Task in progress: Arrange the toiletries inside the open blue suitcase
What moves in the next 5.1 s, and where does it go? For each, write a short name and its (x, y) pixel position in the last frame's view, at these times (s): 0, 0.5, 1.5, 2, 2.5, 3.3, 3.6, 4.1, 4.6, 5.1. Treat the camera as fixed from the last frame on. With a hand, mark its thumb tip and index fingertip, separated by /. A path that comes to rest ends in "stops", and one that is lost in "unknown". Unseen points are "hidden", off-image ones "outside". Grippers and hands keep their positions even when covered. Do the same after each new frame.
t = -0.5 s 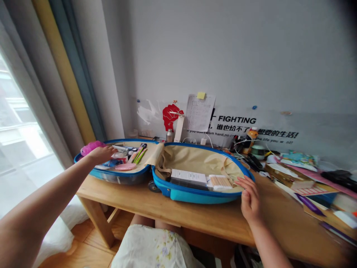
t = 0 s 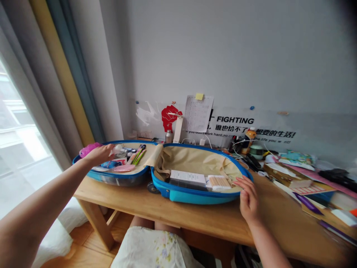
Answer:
white and pale green tube: (115, 152) (176, 148) (182, 168) stops
clear bottle with white cap: (117, 151) (117, 151) (117, 151) (117, 151) (117, 151) hidden hidden (175, 145) (179, 155) (183, 164)
left hand: (112, 154)/(114, 148) (173, 153)/(174, 145) (174, 169)/(180, 168) (171, 169)/(179, 168) (173, 147)/(176, 144) unknown

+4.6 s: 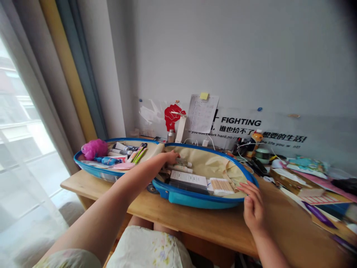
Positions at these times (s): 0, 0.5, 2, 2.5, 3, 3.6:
clear bottle with white cap: (181, 155) (184, 165) stops
small blue bottle: (107, 161) (107, 161) hidden hidden (109, 138) (209, 163)

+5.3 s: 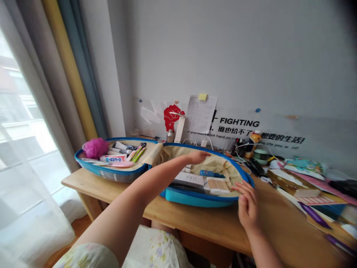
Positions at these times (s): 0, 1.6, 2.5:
toothpaste tube: (113, 159) hidden (208, 161)

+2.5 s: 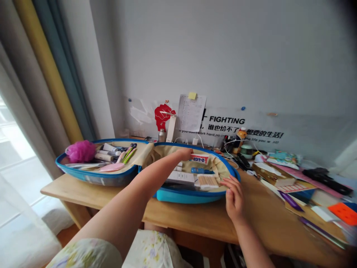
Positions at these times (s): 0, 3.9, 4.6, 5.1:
small peach bottle: hidden (169, 150) (173, 156) (173, 157)
left hand: (192, 159)/(192, 156) (169, 145)/(165, 150) (171, 155)/(174, 154) (169, 159)/(174, 156)

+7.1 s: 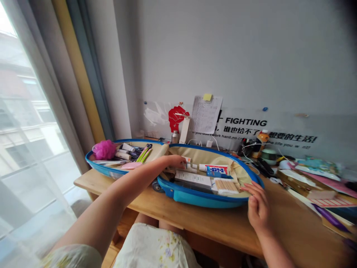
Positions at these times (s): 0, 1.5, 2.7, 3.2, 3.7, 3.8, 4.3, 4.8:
small white tube: (124, 152) hidden (144, 136) (185, 162) (183, 165) stops
left hand: (183, 169)/(185, 165) (136, 142)/(137, 141) (144, 138)/(144, 135) (183, 163)/(185, 160) (184, 163)/(184, 164) (185, 161)/(185, 162) (129, 147)/(134, 144) (122, 157)/(126, 155)

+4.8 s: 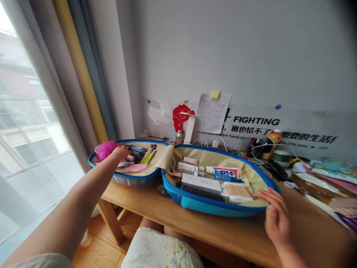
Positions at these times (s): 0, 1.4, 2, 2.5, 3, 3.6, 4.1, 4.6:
beige cosmetic tube: (129, 157) (184, 159) (186, 161) stops
slim white tube: (124, 164) (124, 164) (124, 164) (124, 164) (124, 158) (135, 139) (189, 152) (188, 159)
left hand: (125, 158)/(130, 156) (187, 162)/(188, 160) (189, 159)/(187, 162) (177, 140)/(176, 144) (127, 155)/(129, 152) (137, 142)/(137, 138) (187, 155)/(190, 150) (186, 160)/(190, 159)

